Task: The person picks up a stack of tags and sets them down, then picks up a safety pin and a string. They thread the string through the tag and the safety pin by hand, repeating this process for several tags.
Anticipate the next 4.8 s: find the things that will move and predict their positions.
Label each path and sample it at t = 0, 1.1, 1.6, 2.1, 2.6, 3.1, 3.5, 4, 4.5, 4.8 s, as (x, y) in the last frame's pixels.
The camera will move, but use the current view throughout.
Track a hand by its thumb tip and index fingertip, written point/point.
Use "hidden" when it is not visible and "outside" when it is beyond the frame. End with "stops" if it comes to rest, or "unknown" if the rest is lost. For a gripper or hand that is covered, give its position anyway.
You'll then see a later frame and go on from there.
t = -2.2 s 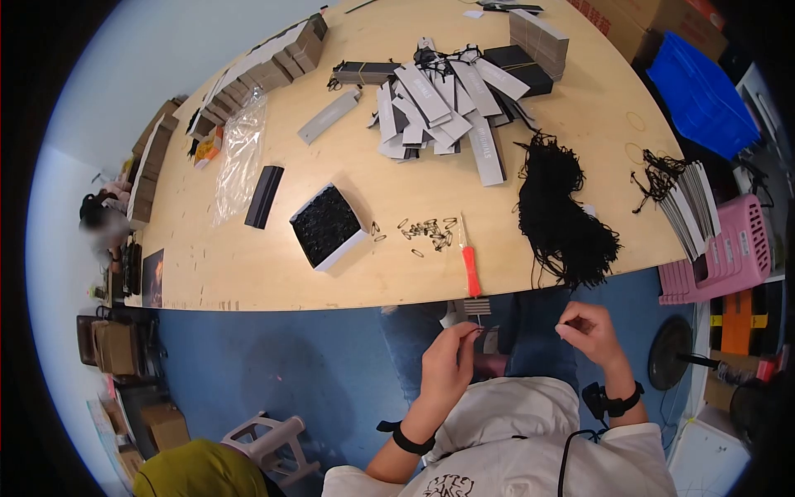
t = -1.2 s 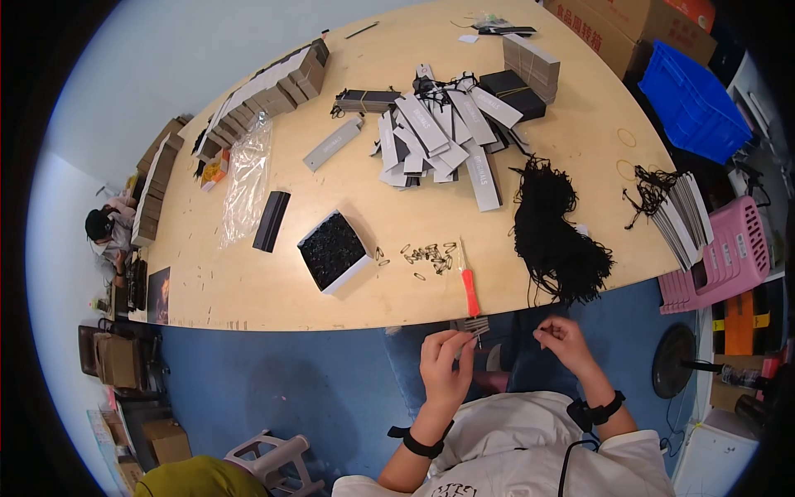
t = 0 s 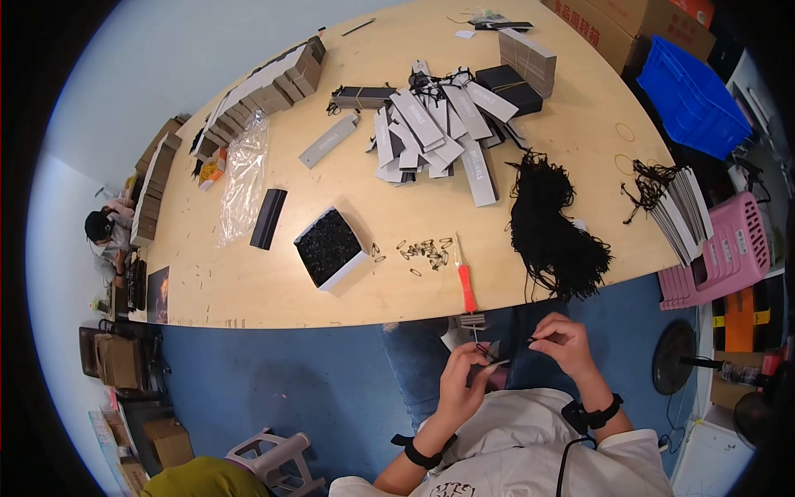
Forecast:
gray paper hang tag: (494, 363) (478, 360) (516, 368) (543, 371) (669, 202) (677, 216) (670, 229) stops
black tag string: (522, 348) (496, 372) (507, 382) (516, 360) (627, 180) hidden hidden hidden hidden hidden
black tag string: hidden hidden hidden hidden hidden hidden hidden (551, 293) (528, 281) (513, 269)
left hand: (490, 366)/(484, 360) (486, 388)/(492, 384) (496, 392)/(498, 385) (521, 365)/(513, 362) (490, 358)/(487, 355) (412, 321)/(410, 317) (410, 280)/(398, 266) (415, 270)/(407, 265) (413, 272)/(407, 272) (413, 272)/(408, 272)
right hand: (531, 342)/(532, 336) (503, 375)/(498, 368) (532, 361)/(530, 349) (538, 389)/(553, 345) (663, 229)/(676, 198) (675, 230)/(685, 207) (564, 293)/(569, 288) (557, 296)/(569, 282) (536, 279)/(540, 273) (532, 260)/(530, 245)

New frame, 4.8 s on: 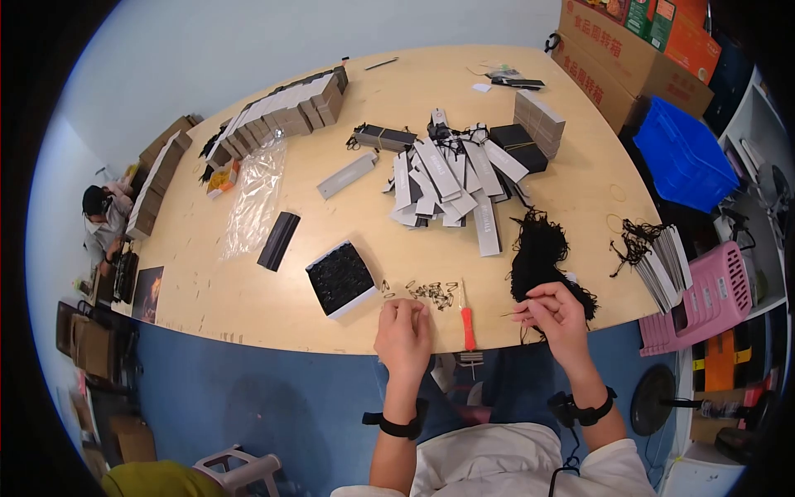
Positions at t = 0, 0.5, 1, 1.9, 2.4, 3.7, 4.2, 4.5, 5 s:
black tag string: (514, 313) (497, 300) (478, 316) (476, 316) (473, 329) (485, 342) (498, 369) (495, 379) (493, 385)
small safety pin: hidden hidden hidden hidden (467, 325) (482, 343) (496, 369) (493, 379) (489, 385)
left hand: (421, 309)/(417, 310) (415, 307)/(412, 303) (415, 304)/(410, 297) (423, 305)/(416, 307) (463, 328)/(461, 324) (478, 348)/(476, 343) (489, 371)/(492, 364) (486, 381)/(488, 378) (487, 378)/(491, 377)
right hand: (531, 306)/(530, 293) (519, 312)/(521, 298) (484, 317)/(489, 315) (477, 319)/(479, 316) (477, 332)/(481, 328) (487, 341)/(492, 336) (494, 371)/(508, 365) (495, 385)/(507, 376) (496, 391)/(502, 383)

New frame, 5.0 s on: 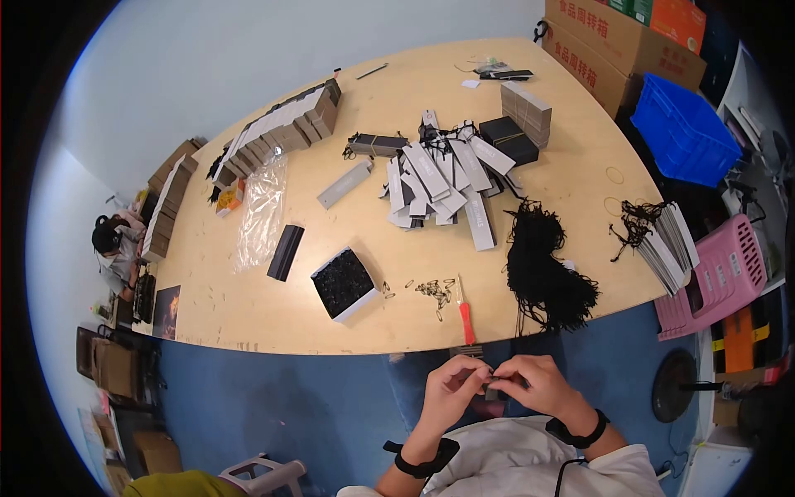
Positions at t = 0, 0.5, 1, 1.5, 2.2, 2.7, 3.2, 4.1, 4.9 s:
black tag string: (491, 378) (497, 362) (506, 390) (511, 383) (512, 384) (511, 388) (512, 390) (520, 408) (507, 408)
left hand: (484, 371)/(489, 369) (405, 351)/(408, 350) (497, 387)/(500, 382) (501, 389)/(506, 382) (505, 388)/(507, 379) (504, 388)/(510, 384) (504, 388)/(508, 385) (513, 407)/(517, 403) (503, 405)/(504, 406)
right hand: (494, 383)/(500, 375) (591, 355)/(583, 352) (514, 394)/(515, 382) (516, 389)/(518, 383) (520, 387)/(520, 384) (513, 389)/(519, 386) (515, 391)/(518, 382) (523, 407)/(521, 400) (512, 403)/(513, 399)

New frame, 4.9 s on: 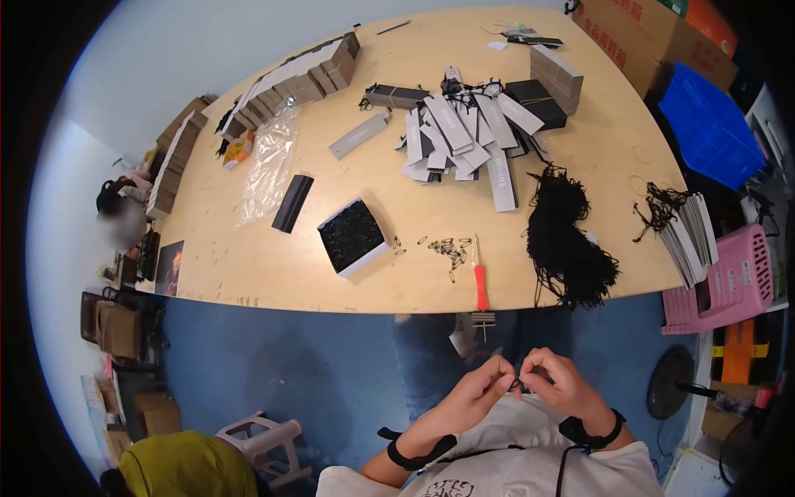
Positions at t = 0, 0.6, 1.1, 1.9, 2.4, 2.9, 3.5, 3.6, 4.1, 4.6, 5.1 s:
black tag string: (517, 384) (509, 375) (490, 394) (513, 366) (515, 363) (515, 371) (519, 375) (519, 375) (520, 369) stops
left hand: (513, 381)/(513, 382) (494, 380)/(489, 364) (492, 354)/(502, 354) (491, 366)/(497, 368) (507, 369)/(510, 359) (511, 373)/(515, 368) (514, 378)/(519, 377) (515, 376)/(521, 378) (515, 374)/(520, 375) (513, 368)/(513, 367) (511, 371)/(513, 364)
right hand: (522, 379)/(524, 374) (516, 369)/(517, 366) (512, 368)/(519, 361) (521, 353)/(526, 347) (519, 361)/(525, 355) (518, 368)/(521, 362) (525, 371)/(519, 362) (525, 372)/(521, 366) (528, 370)/(530, 361) (526, 370)/(528, 358) (529, 369)/(527, 366)

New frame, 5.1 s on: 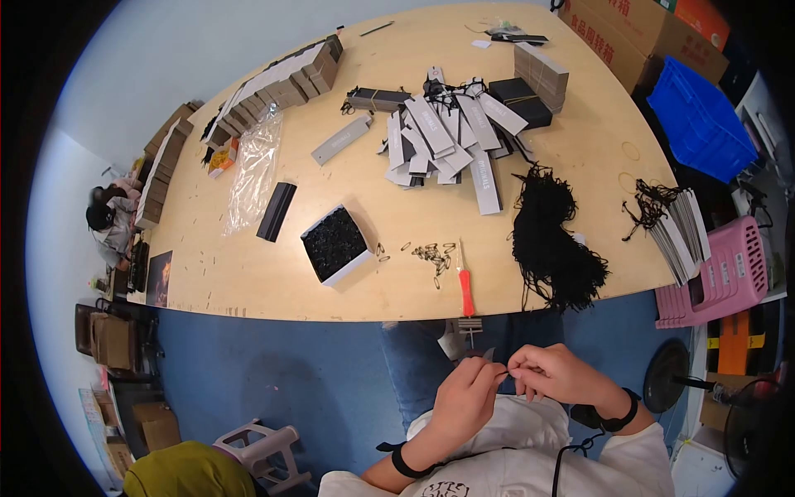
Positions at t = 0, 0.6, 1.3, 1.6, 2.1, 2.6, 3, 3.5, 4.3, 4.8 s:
black tag string: (508, 373) (510, 393) (508, 387) (505, 378) (512, 384) (512, 382) (515, 379) (514, 370) (519, 380) (509, 367)
left hand: (499, 377)/(500, 370) (501, 394)/(504, 393) (498, 383)/(499, 384) (498, 379)/(498, 382) (506, 382)/(505, 384) (503, 385)/(510, 382) (504, 384)/(510, 381) (505, 377)/(509, 373) (505, 382)/(510, 377) (496, 376)/(504, 368)
right hand: (517, 375)/(515, 372) (516, 388)/(519, 391) (524, 385)/(517, 374) (523, 382)/(515, 370) (526, 380)/(525, 378) (523, 381)/(522, 381) (526, 375)/(528, 376) (526, 372)/(526, 370) (520, 384)/(524, 376) (507, 387)/(504, 362)

